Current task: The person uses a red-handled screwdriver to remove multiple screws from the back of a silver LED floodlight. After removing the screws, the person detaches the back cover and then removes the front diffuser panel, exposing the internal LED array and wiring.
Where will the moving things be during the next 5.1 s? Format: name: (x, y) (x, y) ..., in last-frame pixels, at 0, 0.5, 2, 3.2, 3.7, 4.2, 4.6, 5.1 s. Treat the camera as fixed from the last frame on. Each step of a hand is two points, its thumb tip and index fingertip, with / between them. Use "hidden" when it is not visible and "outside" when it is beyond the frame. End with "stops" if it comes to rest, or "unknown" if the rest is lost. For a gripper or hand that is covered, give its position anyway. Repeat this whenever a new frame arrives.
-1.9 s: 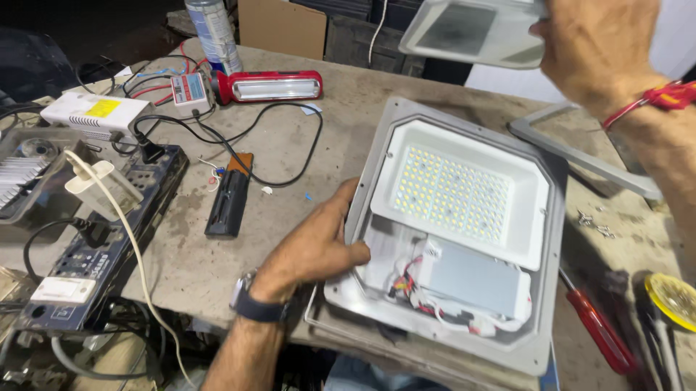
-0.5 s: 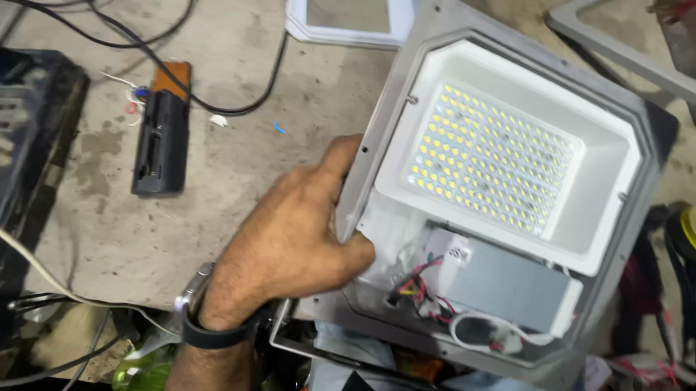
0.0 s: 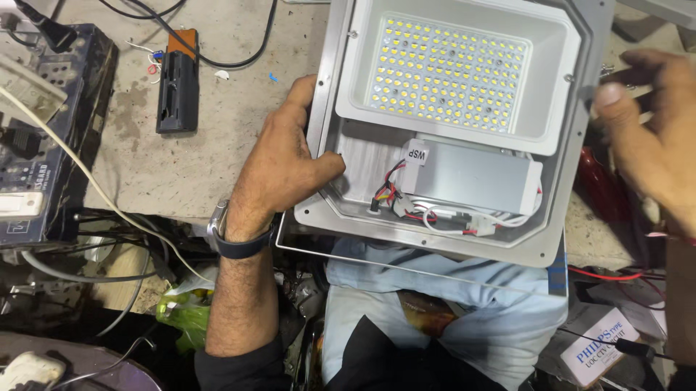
silver LED floodlight: (451, 117) (437, 120) (437, 114) (454, 116) (446, 110) (452, 98) (456, 92) (454, 91)
left hand: (335, 153)/(333, 76) (354, 175)/(323, 107) (439, 199)/(428, 145) (453, 171)/(429, 162) (393, 130)/(377, 130) (418, 155)/(438, 134) (426, 145)/(435, 138) (421, 147)/(420, 145)
right hand: (610, 92)/(624, 68) (548, 117)/(549, 93) (546, 128)/(543, 99) (547, 147)/(547, 112) (545, 143)/(546, 110) (546, 129)/(544, 99) (537, 124)/(545, 105) (536, 122)/(544, 100)

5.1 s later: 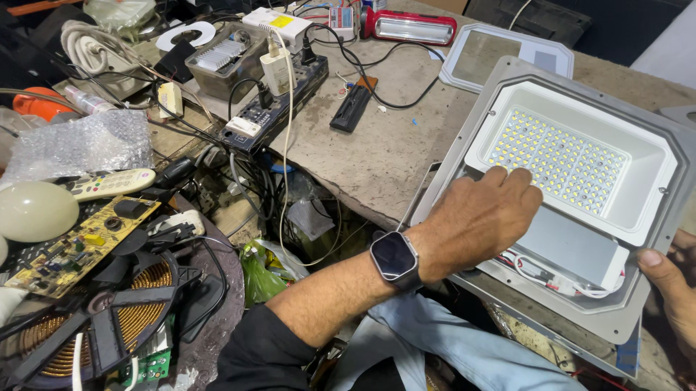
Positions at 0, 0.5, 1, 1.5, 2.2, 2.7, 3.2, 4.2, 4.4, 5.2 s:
silver LED floodlight: (560, 198) (558, 195) (560, 198) (561, 199) (554, 198) (549, 199) (548, 202) (542, 200) stops
left hand: (514, 206)/(514, 204) (411, 181)/(407, 171) (354, 197)/(346, 194) (357, 206)/(343, 207) (331, 189)/(328, 199) (356, 122)/(364, 109) (382, 51)/outside (415, 160)/(390, 164) (411, 157)/(390, 161) (398, 155)/(392, 154)
right hand: (639, 254)/(656, 241) (633, 254)/(643, 244) (639, 260)/(654, 245) (638, 261)/(644, 247) (622, 258)/(620, 251) (617, 253)/(620, 240) (612, 252)/(622, 235) (625, 256)/(640, 237) (625, 255)/(639, 234) (621, 258)/(634, 240)

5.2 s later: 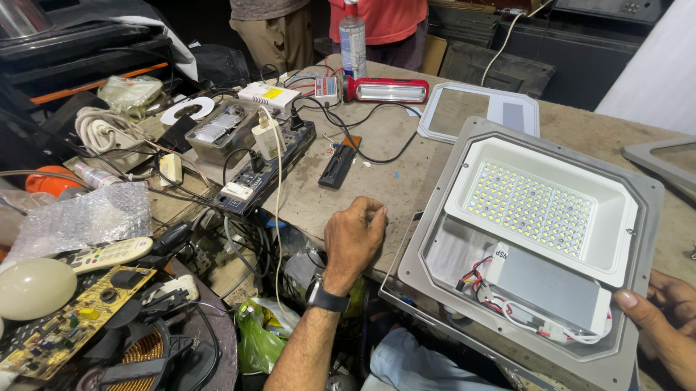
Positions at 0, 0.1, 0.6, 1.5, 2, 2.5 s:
right hand: (621, 298)/(631, 278) (621, 297)/(632, 278) (623, 295)/(629, 274) (604, 131)/(636, 82) (525, 123)/(534, 39) (548, 119)/(595, 28)

